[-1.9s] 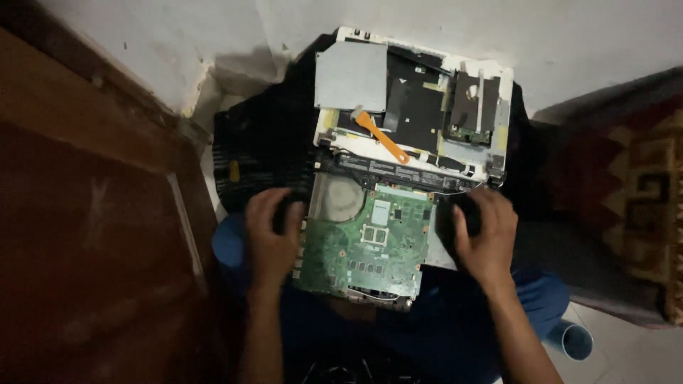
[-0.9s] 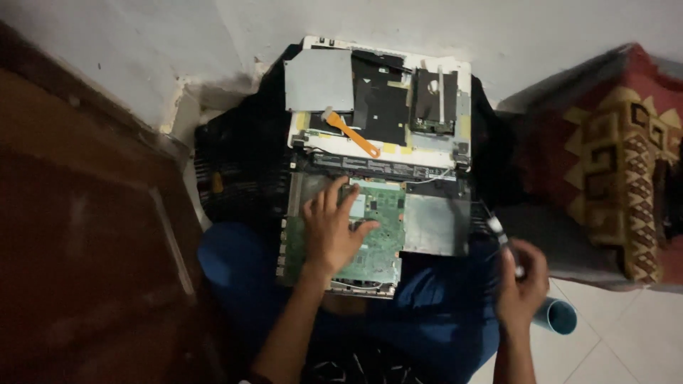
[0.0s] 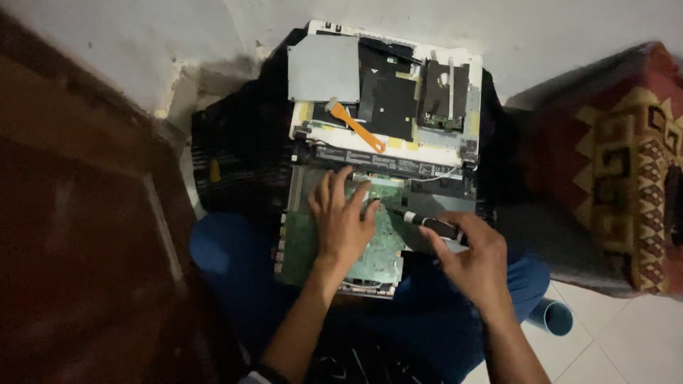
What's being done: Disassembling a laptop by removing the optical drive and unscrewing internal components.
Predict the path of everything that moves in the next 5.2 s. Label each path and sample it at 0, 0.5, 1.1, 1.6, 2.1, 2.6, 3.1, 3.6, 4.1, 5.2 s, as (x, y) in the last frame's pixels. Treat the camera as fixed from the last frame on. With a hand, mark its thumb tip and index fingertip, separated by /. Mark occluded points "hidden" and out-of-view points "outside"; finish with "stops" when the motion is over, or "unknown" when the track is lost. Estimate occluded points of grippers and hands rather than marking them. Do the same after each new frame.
black and white screwdriver: (430, 223) (402, 171) (404, 172) (382, 166) (380, 158) (380, 166) (374, 153) (377, 158) (374, 158) (405, 170)
left hand: (376, 204)/(367, 186) (374, 191)/(365, 176) (373, 192)/(367, 176) (376, 195)/(366, 176) (377, 203)/(362, 177) (384, 176)/(388, 170) (393, 171)/(392, 152) (394, 170)/(390, 164) (390, 172)/(392, 150) (375, 189)/(370, 178)
right hand: (420, 232)/(438, 220) (398, 180)/(406, 165) (398, 179)/(406, 165) (388, 171)/(392, 166) (378, 173)/(373, 145) (384, 164)/(380, 119) (378, 176)/(366, 126) (374, 175)/(378, 137) (386, 173)/(390, 131) (405, 174)/(406, 146)

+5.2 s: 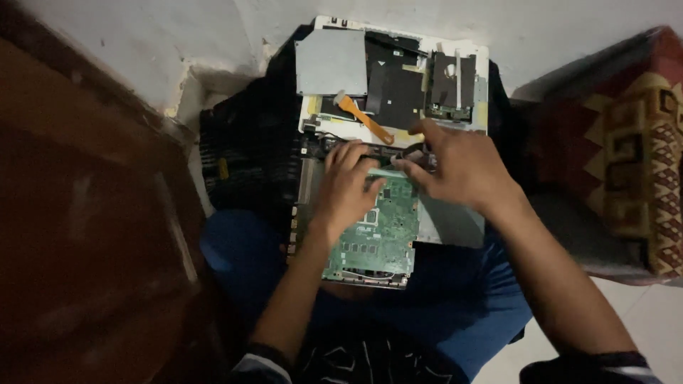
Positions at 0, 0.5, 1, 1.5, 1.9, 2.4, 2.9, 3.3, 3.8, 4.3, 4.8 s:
black and white screwdriver: (412, 159) (406, 151) (405, 146) (424, 158) (476, 228) (502, 280) (523, 278) (523, 280) (531, 285) (529, 284) (527, 280)
left hand: (381, 180)/(376, 169) (384, 173)/(376, 162) (384, 170)/(376, 160) (383, 172)/(375, 163) (399, 193)/(397, 182) (443, 243)/(442, 246) (447, 211)/(457, 200) (451, 214)/(455, 203) (360, 210)/(353, 193) (342, 224)/(332, 202) (336, 216)/(331, 197)
right hand: (412, 162)/(412, 134) (412, 166)/(406, 135) (403, 164)/(402, 132) (423, 160)/(431, 151) (486, 224)/(489, 227) (510, 278)/(515, 278) (530, 274)/(536, 279) (530, 278)/(536, 284) (540, 284)/(546, 291) (537, 284)/(541, 290) (532, 284)/(537, 287)

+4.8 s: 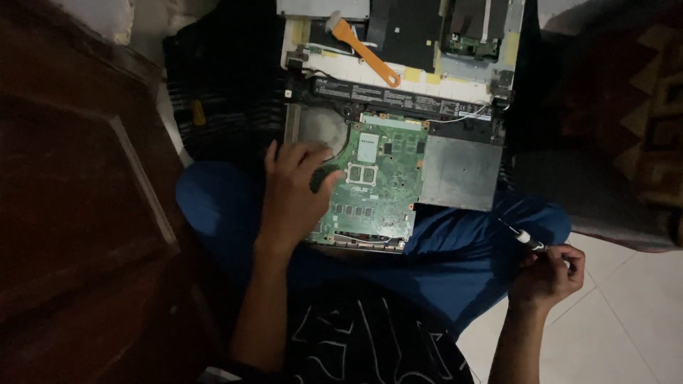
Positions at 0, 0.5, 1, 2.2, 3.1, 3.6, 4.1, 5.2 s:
black and white screwdriver: (542, 247) (526, 253) (415, 270) (398, 170) (393, 162) (389, 162) (359, 143) (363, 142)
left hand: (336, 176)/(330, 154) (289, 196)/(279, 187) (288, 208)/(290, 194) (360, 188)/(339, 153) (359, 186)/(343, 152) (360, 187)/(344, 152) (360, 189)/(348, 156) (359, 160)/(366, 146)
right hand: (547, 251)/(552, 256) (528, 251)/(542, 251) (418, 280)/(429, 274) (398, 176)/(411, 168) (389, 166)/(402, 160) (385, 167)/(395, 159) (364, 155)/(359, 137) (354, 166)/(358, 128)

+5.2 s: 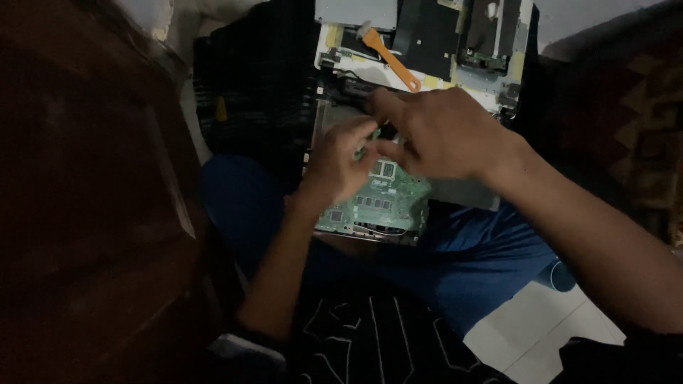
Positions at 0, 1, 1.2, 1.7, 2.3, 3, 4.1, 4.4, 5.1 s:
black and white screwdriver: (386, 131) (383, 137) (377, 135) (382, 131) (384, 120) (391, 125) (606, 235) (587, 208) (465, 135)
left hand: (380, 149)/(388, 136) (397, 148)/(397, 130) (395, 142)/(392, 133) (400, 141)/(372, 153) (406, 151)/(399, 134) (388, 145)/(377, 141) (463, 167)/(466, 169) (445, 152)/(455, 149) (404, 144)/(402, 142)
right hand: (379, 151)/(383, 117) (391, 151)/(385, 114) (392, 144)/(388, 116) (381, 147)/(389, 119) (384, 132)/(396, 114) (396, 140)/(401, 121) (615, 234)/(629, 223) (594, 216)/(609, 203) (458, 141)/(469, 125)

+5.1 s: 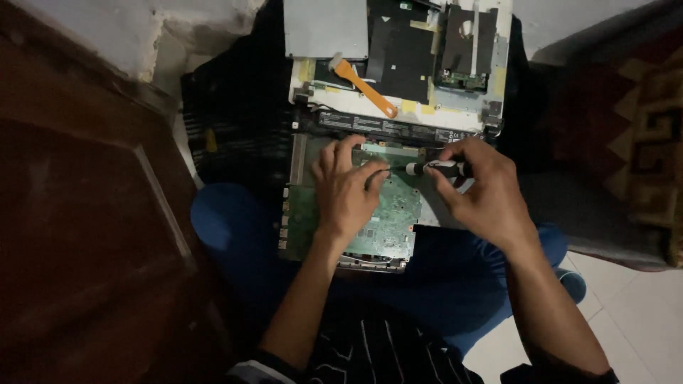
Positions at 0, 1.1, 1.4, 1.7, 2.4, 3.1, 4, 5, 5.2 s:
black and white screwdriver: (438, 169) (403, 163) (403, 162) (406, 163) (415, 151) (422, 142) (417, 150) stops
right hand: (431, 175)/(440, 159) (402, 168)/(403, 160) (411, 169)/(404, 151) (412, 170)/(401, 143) (416, 161)/(416, 140) (418, 156)/(396, 130) (419, 167)/(414, 139) (418, 167)/(409, 143) (416, 162)/(416, 141)

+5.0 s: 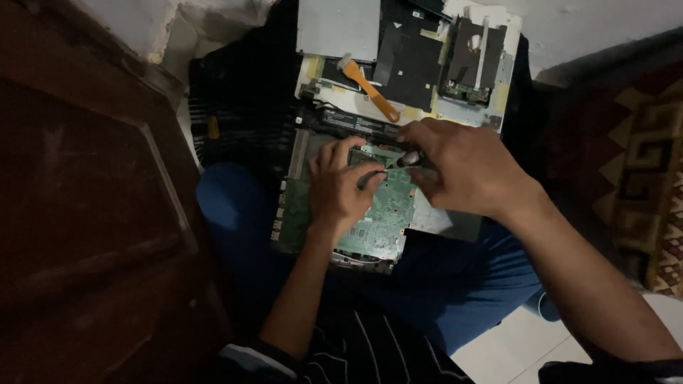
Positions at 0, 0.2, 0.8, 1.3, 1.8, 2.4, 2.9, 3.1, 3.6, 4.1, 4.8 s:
black and white screwdriver: (409, 159) (411, 157) (497, 193) (531, 232) (511, 266) (399, 282) (436, 245) (453, 163) (440, 117) (430, 111) (430, 111)
left hand: (381, 175)/(378, 171) (381, 175)/(378, 172) (408, 197)/(405, 182) (449, 211)/(445, 210) (415, 215)/(413, 202) (347, 212)/(337, 188) (311, 205)/(306, 186) (280, 200)/(272, 188) (276, 220)/(286, 214) (279, 221)/(288, 217) (273, 215)/(284, 220)
right hand: (412, 170)/(406, 146) (411, 166)/(412, 146) (497, 191)/(507, 175) (535, 231)/(545, 221) (520, 267)/(526, 259) (400, 274)/(409, 237) (439, 253)/(444, 235) (449, 180)/(462, 167) (432, 124)/(439, 111) (371, 205)/(380, 189) (316, 260)/(306, 185)

